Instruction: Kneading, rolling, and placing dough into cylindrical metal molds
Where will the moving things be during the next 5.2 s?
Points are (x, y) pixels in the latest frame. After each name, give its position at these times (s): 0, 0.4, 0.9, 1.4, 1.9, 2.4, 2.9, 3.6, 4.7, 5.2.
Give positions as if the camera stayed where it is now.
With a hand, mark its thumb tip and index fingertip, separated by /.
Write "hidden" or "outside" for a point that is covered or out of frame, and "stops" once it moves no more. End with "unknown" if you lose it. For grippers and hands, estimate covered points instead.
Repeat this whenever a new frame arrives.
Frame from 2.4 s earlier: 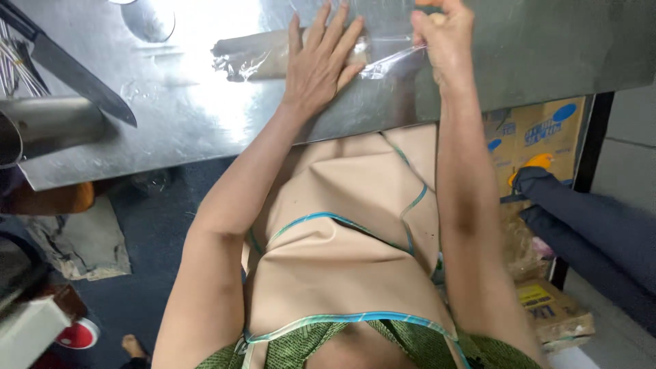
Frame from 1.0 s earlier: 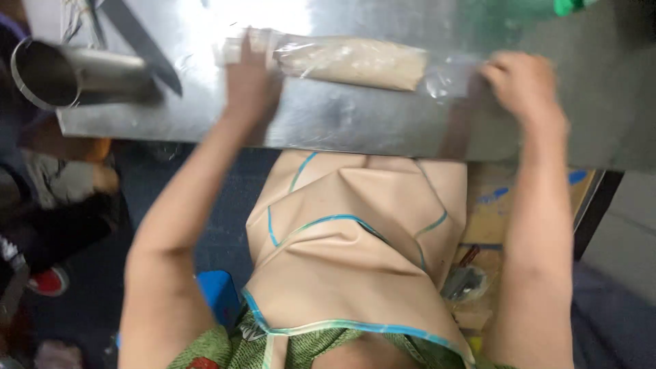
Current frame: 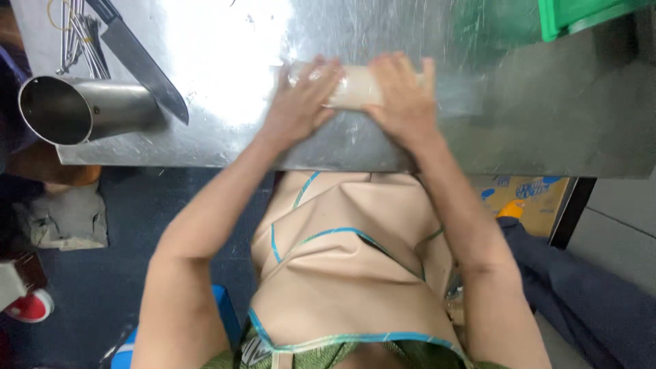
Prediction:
left hand: (338, 112)/(342, 69) (405, 139)/(402, 72) (337, 115)/(326, 55) (360, 118)/(355, 54) (338, 126)/(330, 61) (279, 106)/(256, 57) (240, 132)/(220, 98) (333, 131)/(337, 122) outside outside
right hand: (361, 106)/(372, 65) (391, 130)/(429, 57) (379, 123)/(387, 64) (347, 118)/(348, 46) (372, 124)/(392, 54) (393, 128)/(432, 66) (469, 158)/(496, 135) (474, 189)/(470, 190) (449, 70)/(448, 87) (432, 76)/(426, 87)

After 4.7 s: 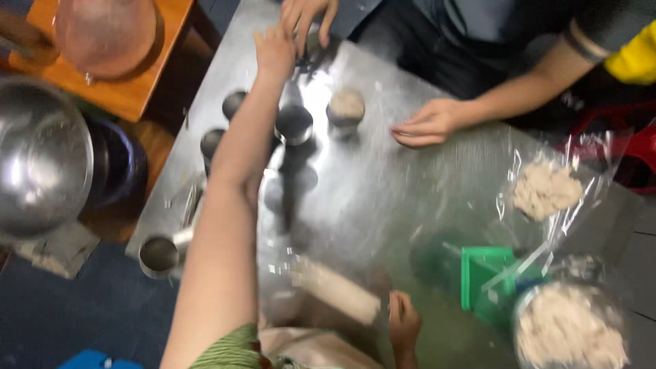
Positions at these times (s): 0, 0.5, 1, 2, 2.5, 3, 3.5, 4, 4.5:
green and black scissors: hidden (370, 124) (370, 124) (318, 332) (366, 319) (406, 317) (414, 304) (418, 315) (433, 327)
left hand: (293, 54)/(293, 45) (346, 75)/(356, 65) (339, 90)/(352, 93) (328, 348)/(333, 355) (375, 351)/(380, 351) (369, 314)/(374, 276) (361, 319)/(368, 294) (363, 309)/(372, 304) (365, 309)/(373, 305)
right hand: (394, 297)/(392, 307) (384, 295)/(378, 299) (376, 225)/(384, 218) outside outside (393, 334)/(399, 331) (398, 316)/(416, 312) (409, 342)/(427, 333) (386, 323)/(384, 323)

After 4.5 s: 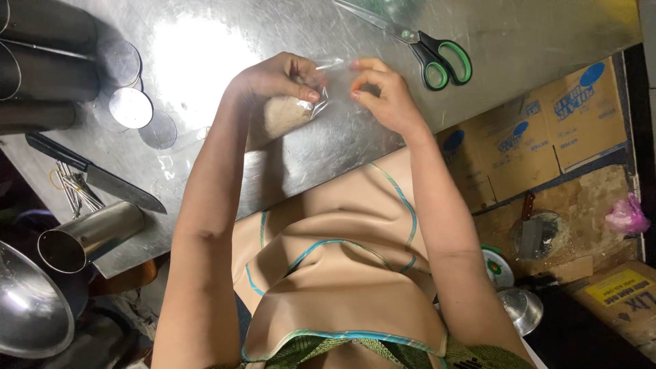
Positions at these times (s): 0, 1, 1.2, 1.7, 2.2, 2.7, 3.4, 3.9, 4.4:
plastic-wrapped dough roll: (275, 117) (279, 119) (276, 120) (277, 119) (276, 124) (276, 125) (273, 133) (268, 121) (264, 121)
left hand: (316, 102)/(325, 90) (332, 108)/(331, 86) (334, 109)/(331, 88) (334, 107)/(332, 96) (331, 123)/(333, 104) (322, 121)/(331, 111) (312, 149)/(333, 111) (302, 141)/(310, 88) (285, 149)/(289, 98)
right hand: (357, 93)/(356, 95) (367, 93)/(368, 91) (368, 80)/(371, 64) (396, 86)/(392, 79) (355, 102)/(361, 102) (323, 109)/(308, 99) (340, 143)/(350, 136) (324, 96)/(323, 114) (325, 94)/(331, 92)

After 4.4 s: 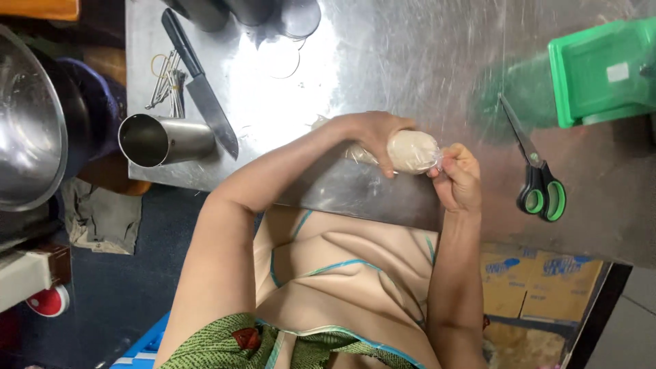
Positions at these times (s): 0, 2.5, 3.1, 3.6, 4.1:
plastic-wrapped dough roll: (395, 150) outside outside outside outside
cylindrical metal mold: hidden outside outside (353, 21) (378, 27)
left hand: (391, 182)/(415, 141) outside outside (375, 11)/outside (411, 43)/outside
right hand: (443, 157)/(447, 159) outside outside (382, 31)/outside outside

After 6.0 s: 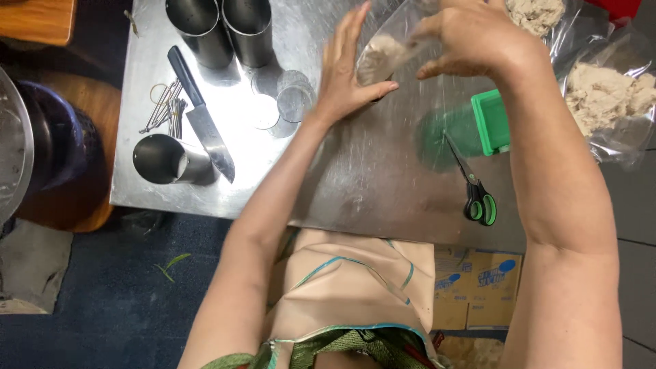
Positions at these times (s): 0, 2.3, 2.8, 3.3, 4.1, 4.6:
plastic-wrapped dough roll: (379, 58) hidden (367, 79) (373, 73) (382, 77) (387, 75)
cylindrical metal mold: (367, 84) (359, 95) (359, 95) (365, 100) (372, 95) (378, 92)
right hand: (418, 77)/(411, 36) (389, 69)/(410, 72) (397, 65)/(386, 60) (407, 65)/(412, 29) (416, 53)/(424, 60) (411, 50)/(428, 57)

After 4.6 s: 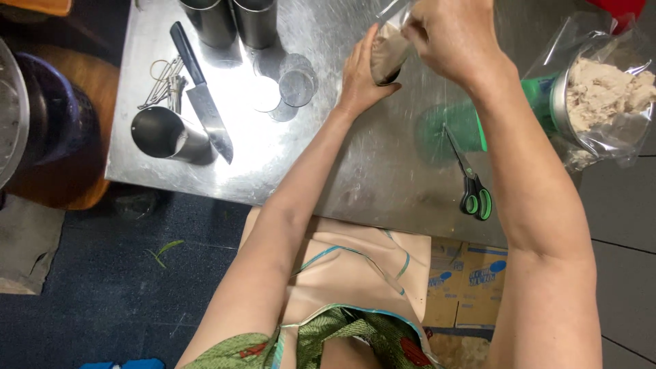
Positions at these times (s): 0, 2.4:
plastic-wrapped dough roll: (388, 53) outside
cylindrical metal mold: (379, 74) outside
left hand: (401, 87)/(375, 26) outside
right hand: (414, 28)/(430, 36) outside

